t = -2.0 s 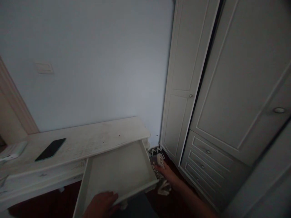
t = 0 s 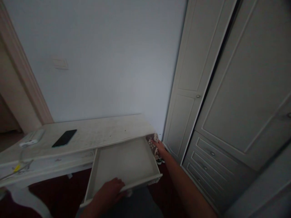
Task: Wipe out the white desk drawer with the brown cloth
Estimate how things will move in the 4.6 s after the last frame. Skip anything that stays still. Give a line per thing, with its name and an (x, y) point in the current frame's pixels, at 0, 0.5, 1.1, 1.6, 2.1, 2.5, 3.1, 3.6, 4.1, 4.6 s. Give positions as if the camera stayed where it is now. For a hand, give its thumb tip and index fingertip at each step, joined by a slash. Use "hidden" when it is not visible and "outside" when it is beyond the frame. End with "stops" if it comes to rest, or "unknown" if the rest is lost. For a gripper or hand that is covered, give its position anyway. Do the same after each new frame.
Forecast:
brown patterned cloth: (154, 147) (167, 175) (141, 181) (97, 197) (117, 191) (119, 190) (148, 186) (162, 181) (155, 183) (145, 184)
left hand: (124, 192)/(124, 191) (123, 192)/(124, 191) (97, 199)/(92, 184) (79, 211)/(84, 207) (84, 208)/(86, 208) (88, 207)/(91, 191) (91, 203)/(94, 197) (90, 202)/(94, 197) (90, 202)/(94, 197) (108, 199)/(113, 189)
right hand: (150, 140)/(149, 140) (163, 169)/(161, 166) (139, 186)/(139, 172) outside outside/(101, 213) (99, 216)/(102, 209) (141, 192)/(140, 189) (153, 187)/(152, 184) (145, 192)/(146, 189) (134, 196)/(135, 192)

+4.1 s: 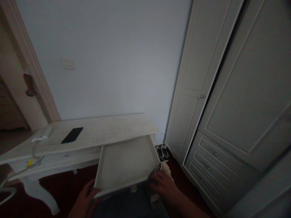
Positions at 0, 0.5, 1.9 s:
brown patterned cloth: (159, 180) (149, 181) (147, 182)
left hand: (97, 196)/(101, 192) (114, 194)/(118, 185) (116, 190)/(116, 188)
right hand: (149, 188)/(150, 185) (139, 191)/(140, 188) (141, 191)/(141, 185)

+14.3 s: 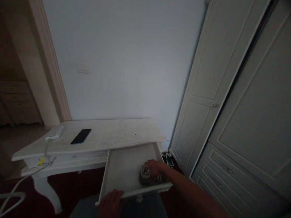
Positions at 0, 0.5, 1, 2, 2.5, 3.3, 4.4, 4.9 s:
brown patterned cloth: (148, 174) (140, 161) (114, 178) (188, 176) (164, 156) (160, 151) (94, 198) (104, 191)
right hand: (149, 178)/(144, 171) (136, 165)/(139, 152) (114, 187)/(112, 173) (183, 167)/(181, 169) (159, 151)/(157, 155) (157, 147)/(157, 142) (86, 201)/(92, 182) (98, 185)/(100, 177)

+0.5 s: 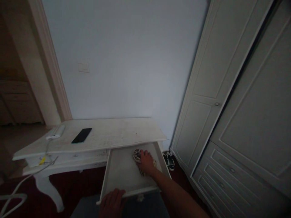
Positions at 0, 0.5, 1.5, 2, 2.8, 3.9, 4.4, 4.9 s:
brown patterned cloth: (141, 160) (115, 177) (189, 176) (165, 155) (161, 150) (95, 198) (106, 190) (165, 193)
right hand: (137, 164)/(140, 151) (116, 186)/(113, 172) (184, 167)/(182, 168) (160, 150)/(158, 154) (158, 146)/(159, 141) (88, 201)/(93, 182) (99, 185)/(102, 176) (167, 199)/(158, 184)

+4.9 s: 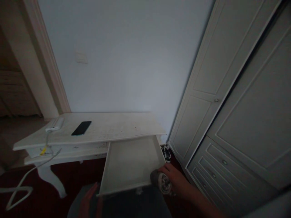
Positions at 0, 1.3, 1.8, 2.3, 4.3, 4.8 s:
brown patterned cloth: (162, 181) (121, 190) (150, 185) (140, 158) (129, 150) (127, 156)
left hand: (99, 194)/(98, 182) (111, 167)/(112, 164) (112, 169)/(114, 166) unknown
right hand: (164, 187)/(156, 174) (123, 204)/(123, 180) (152, 191)/(148, 178) (145, 167)/(143, 153) (131, 160)/(132, 147) (127, 168)/(127, 151)

